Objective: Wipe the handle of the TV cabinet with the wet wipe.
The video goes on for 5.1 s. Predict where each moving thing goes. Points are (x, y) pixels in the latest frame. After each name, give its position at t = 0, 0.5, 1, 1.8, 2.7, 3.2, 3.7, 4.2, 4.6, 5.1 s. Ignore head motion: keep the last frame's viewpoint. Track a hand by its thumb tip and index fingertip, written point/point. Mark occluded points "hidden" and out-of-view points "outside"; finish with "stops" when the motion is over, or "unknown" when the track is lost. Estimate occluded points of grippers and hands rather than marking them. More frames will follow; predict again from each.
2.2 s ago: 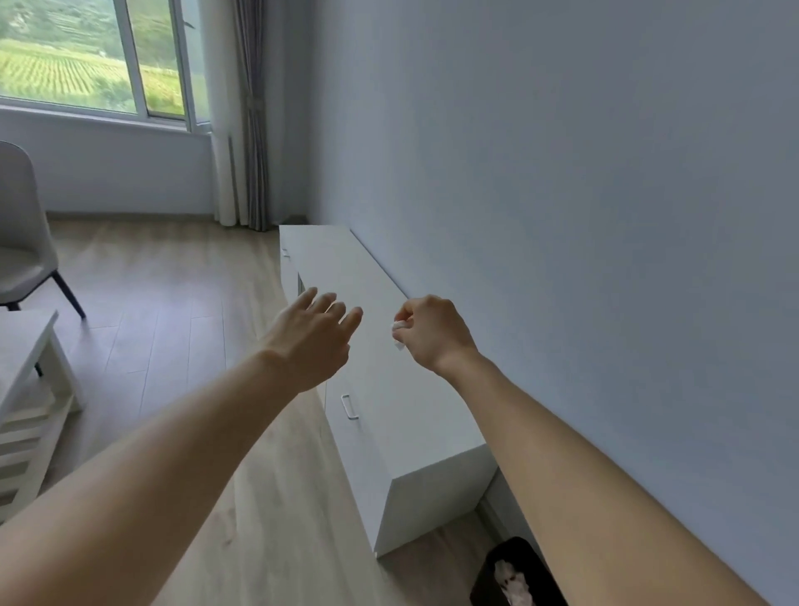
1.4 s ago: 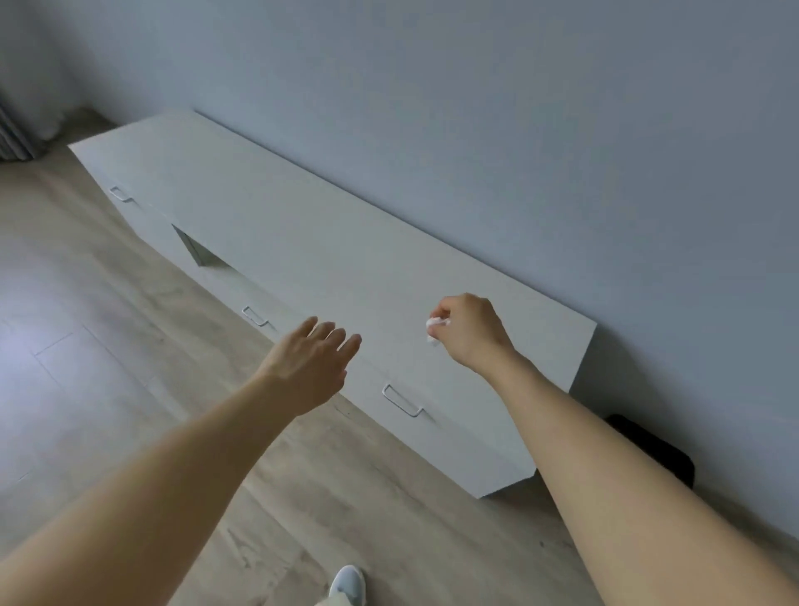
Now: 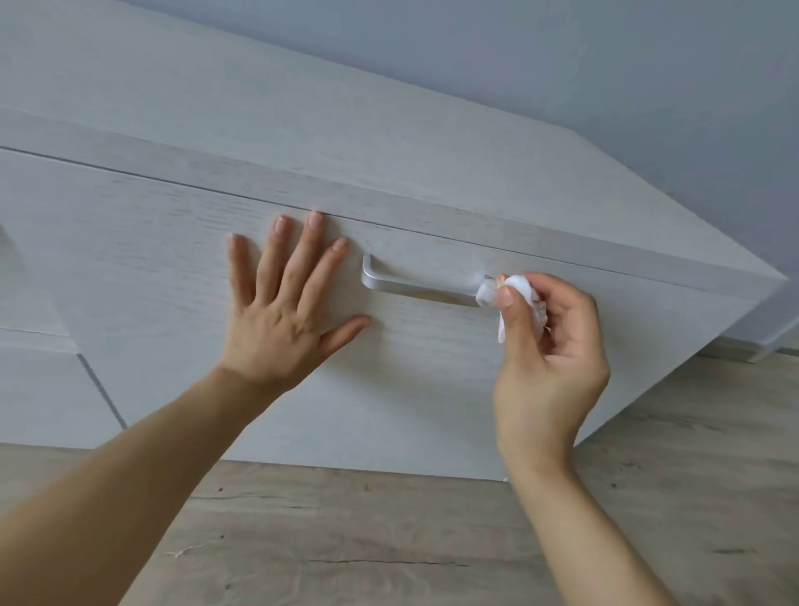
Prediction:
white wet wipe: (517, 300) (495, 284) (489, 316) (459, 305) (483, 316) (457, 292) (448, 291) (435, 284) stops
left hand: (367, 304)/(333, 228) (362, 294)/(324, 215) (380, 290)/(321, 214) (384, 291)/(323, 213) (383, 290)/(325, 214) (383, 288)/(326, 214) (382, 290)/(326, 213) (383, 293)/(328, 216) (354, 289)/(323, 222) (363, 292)/(325, 223)
right hand: (513, 288)/(523, 278) (498, 285)/(501, 269) (502, 314)/(498, 297) (462, 306)/(469, 296) (488, 296)/(486, 285) (463, 292)/(465, 268) (450, 290)/(454, 271) (435, 283)/(436, 265) (438, 285)/(439, 263) (441, 284)/(443, 263)

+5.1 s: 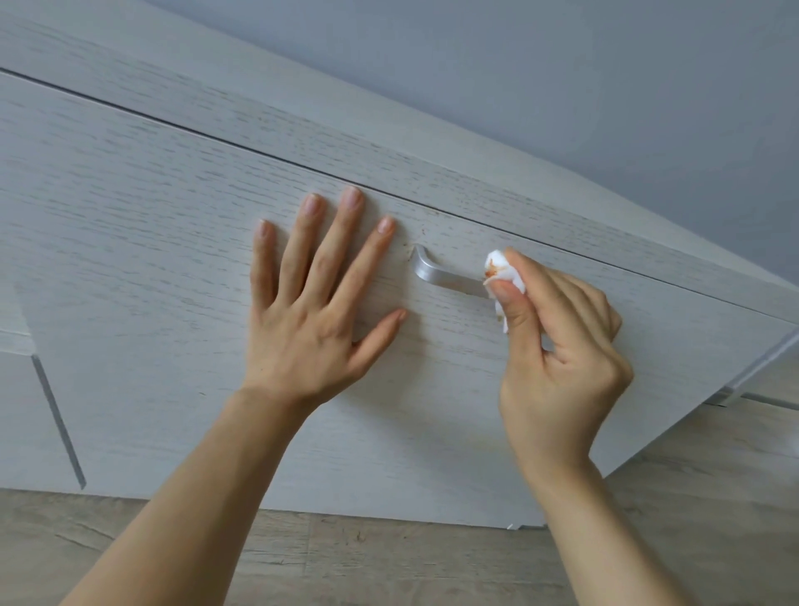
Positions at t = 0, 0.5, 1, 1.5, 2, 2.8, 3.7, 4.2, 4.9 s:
white wet wipe: (502, 277) (451, 269) (462, 271) (477, 268) (453, 270) (525, 293) (464, 307) (274, 273) outside
left hand: (400, 293)/(371, 206) (401, 292)/(371, 205) (392, 278)/(332, 197) (396, 279)/(336, 196) (396, 278)/(336, 197) (392, 279)/(333, 199) (332, 320)/(325, 227) (65, 370)/(57, 240) outside
right hand: (508, 277)/(506, 257) (464, 267)/(464, 247) (464, 271)/(466, 250) (481, 271)/(489, 255) (440, 258)/(449, 247) (525, 286)/(536, 275) (448, 295)/(454, 282) (254, 255)/(259, 242) outside

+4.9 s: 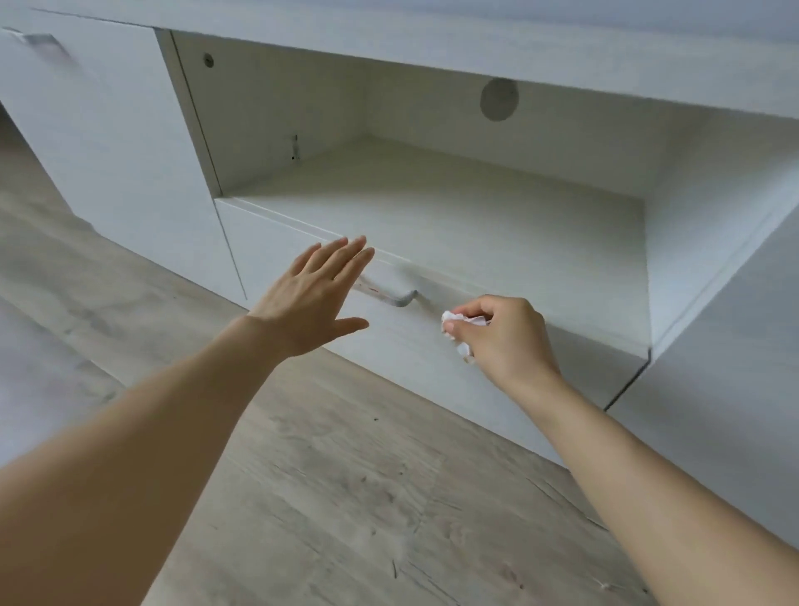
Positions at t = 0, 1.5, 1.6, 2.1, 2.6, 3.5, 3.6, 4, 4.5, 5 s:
white wet wipe: (459, 326) (402, 306) (401, 306) (391, 316) (403, 312) (386, 313) (393, 309) (390, 308) (384, 304) (378, 295)
left hand: (372, 317)/(369, 235) (347, 301)/(344, 236) (356, 301)/(344, 238) (373, 297)/(346, 237) (373, 296)/(346, 237) (368, 294)/(348, 237) stops
right hand: (448, 318)/(446, 322) (403, 294)/(406, 296) (402, 295)/(403, 299) (398, 302)/(394, 302) (409, 303)/(405, 296) (393, 299)/(397, 295) (393, 296)/(400, 288) (386, 294)/(396, 285) (389, 289)/(391, 274) (377, 290)/(387, 283)

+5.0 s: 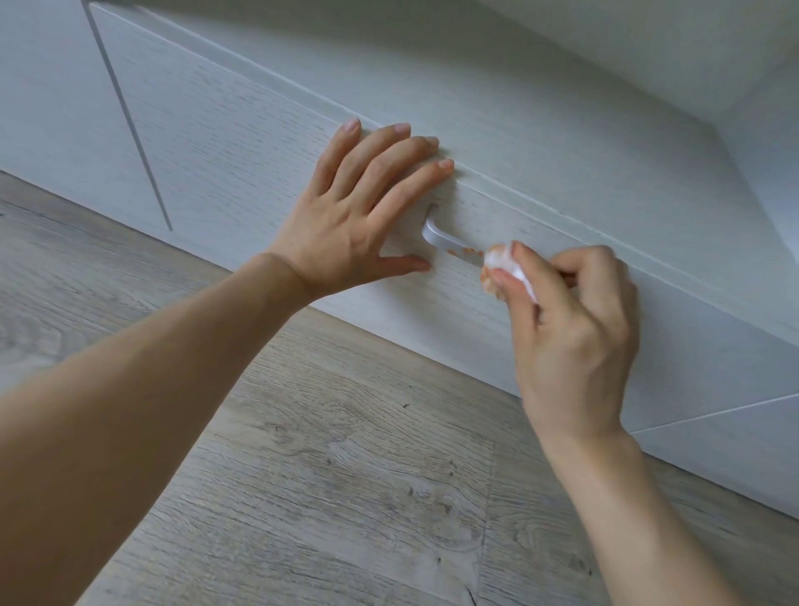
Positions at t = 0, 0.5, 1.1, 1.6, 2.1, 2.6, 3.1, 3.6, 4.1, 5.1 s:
white wet wipe: (503, 269) (483, 264) (511, 272) (497, 270) (491, 266) (455, 254) (459, 256) (465, 247) (476, 252) (432, 215)
left hand: (435, 247)/(432, 149) (437, 248)/(431, 149) (435, 248)/(431, 147) (437, 249)/(434, 150) (439, 251)/(433, 148) (436, 247)/(433, 147) (434, 247)/(430, 145) (422, 245)/(430, 145) (412, 243)/(411, 128) (409, 228)/(380, 117)
right hand: (509, 262)/(518, 248) (493, 261)/(503, 238) (525, 255)/(518, 247) (514, 261)/(514, 246) (514, 260)/(509, 251) (470, 234)/(467, 232) (467, 238)/(466, 233) (476, 239)/(467, 235) (476, 246)/(480, 233) (418, 204)/(418, 202)

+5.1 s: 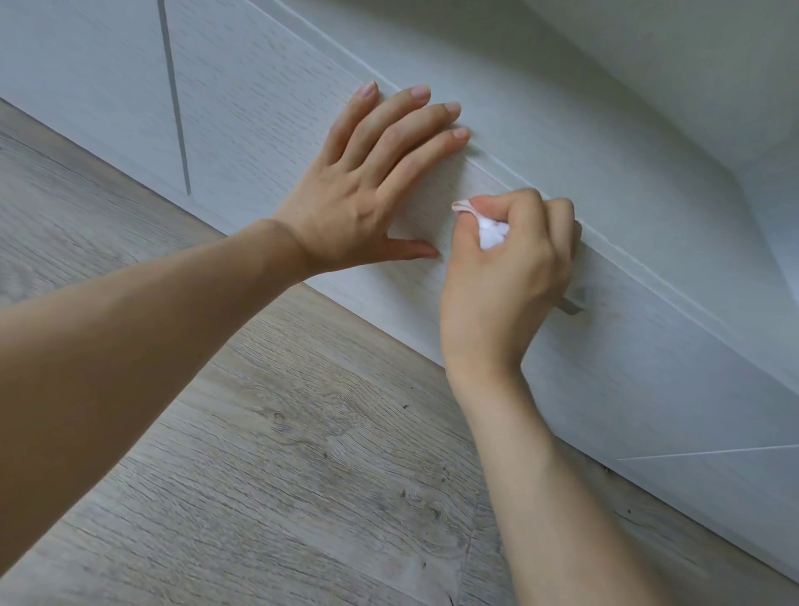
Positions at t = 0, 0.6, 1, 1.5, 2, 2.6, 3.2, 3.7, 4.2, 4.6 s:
white wet wipe: (484, 225) (587, 314) (587, 315) (529, 273) (573, 116) hidden hidden hidden hidden hidden
left hand: (448, 232)/(444, 114) (444, 236)/(441, 111) (446, 235)/(437, 110) (413, 243)/(439, 118) (320, 218)/(335, 56) unknown
right hand: (472, 212)/(473, 209) (584, 309)/(596, 310) (602, 312)/(615, 285) (554, 279)/(550, 261) (608, 101)/(589, 79) unknown

